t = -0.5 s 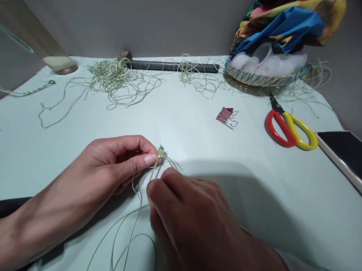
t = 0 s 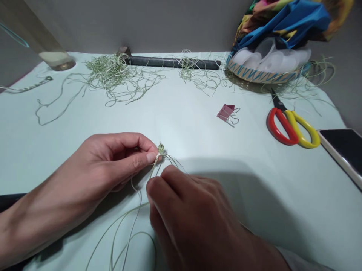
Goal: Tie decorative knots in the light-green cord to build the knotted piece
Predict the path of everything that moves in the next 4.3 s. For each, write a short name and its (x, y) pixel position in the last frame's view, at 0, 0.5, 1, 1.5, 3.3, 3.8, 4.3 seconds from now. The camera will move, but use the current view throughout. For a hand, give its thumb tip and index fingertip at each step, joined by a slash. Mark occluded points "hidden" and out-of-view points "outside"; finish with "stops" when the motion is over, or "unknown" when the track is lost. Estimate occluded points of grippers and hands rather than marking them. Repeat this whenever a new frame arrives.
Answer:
right hand: (157, 194)/(148, 202) (154, 194)/(146, 203) (158, 190)/(150, 203) (157, 192)/(148, 203) (158, 190)/(161, 209) (160, 190)/(151, 204) (167, 147)/(157, 160)

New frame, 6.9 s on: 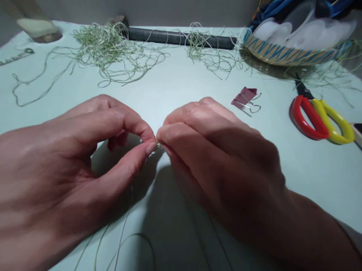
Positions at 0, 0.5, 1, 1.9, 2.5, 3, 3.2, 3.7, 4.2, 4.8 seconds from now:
right hand: (162, 134)/(157, 153) (162, 135)/(150, 154) (167, 134)/(151, 166) (173, 140)/(163, 158) (171, 140)/(163, 155) (173, 138)/(164, 155) (174, 137)/(164, 154) (171, 144)/(161, 155) (162, 146)/(158, 149) (149, 153)/(148, 130)

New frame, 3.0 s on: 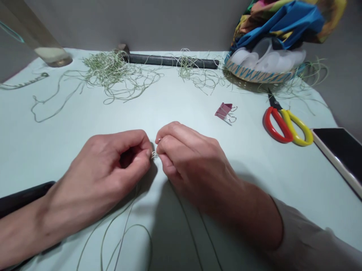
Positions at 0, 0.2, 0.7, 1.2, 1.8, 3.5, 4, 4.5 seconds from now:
light-green knotted cord piece: (154, 155) (154, 155) (153, 154) (155, 152) (158, 148) (154, 155) (156, 151) (156, 158)
left hand: (145, 149)/(144, 168) (149, 145)/(147, 162) (153, 149)/(149, 160) (161, 148)/(151, 155) (163, 145)/(160, 138) (162, 154)/(158, 144) (162, 145)/(160, 139) (161, 158)/(163, 157)
right hand: (165, 146)/(159, 159) (166, 145)/(159, 159) (164, 151)/(157, 160) (158, 152)/(155, 155) (147, 158)/(146, 140) stops

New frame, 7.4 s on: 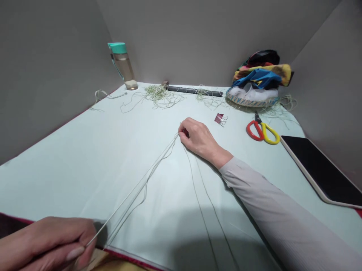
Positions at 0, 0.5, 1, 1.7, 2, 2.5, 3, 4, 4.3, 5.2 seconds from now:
right hand: (173, 134)/(175, 128) (173, 135)/(174, 127) (179, 134)/(177, 133) (171, 158)/(168, 144) (171, 157)/(168, 146) (174, 158)/(167, 152) (171, 162)/(167, 150) (174, 151)/(169, 157) (175, 153)/(169, 155) (177, 155)/(176, 164)

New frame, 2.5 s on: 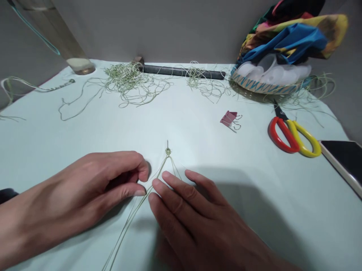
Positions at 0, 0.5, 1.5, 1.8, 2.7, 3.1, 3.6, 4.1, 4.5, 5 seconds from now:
light-green knotted cord piece: (168, 156) (169, 156) (160, 169) (160, 171) (153, 176) (150, 181) (150, 178) (149, 181) (141, 189) (144, 183)
right hand: (161, 230)/(148, 202) (157, 233)/(148, 200) (160, 210)/(152, 213) (162, 207)/(152, 205) (168, 215)/(166, 232) (169, 270)/(155, 268) (152, 264)/(154, 267) outside outside unknown

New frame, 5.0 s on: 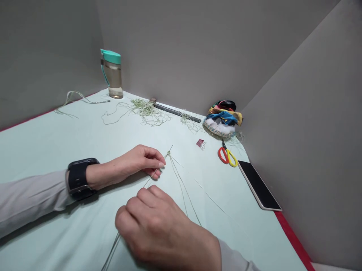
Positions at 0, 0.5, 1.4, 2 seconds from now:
left hand: (166, 163)/(164, 166) (167, 160)/(164, 165) (161, 164)/(165, 157) (162, 161)/(157, 165)
right hand: (130, 218)/(129, 227) (171, 195)/(156, 195) (151, 180)/(158, 179) (157, 173)/(160, 176)

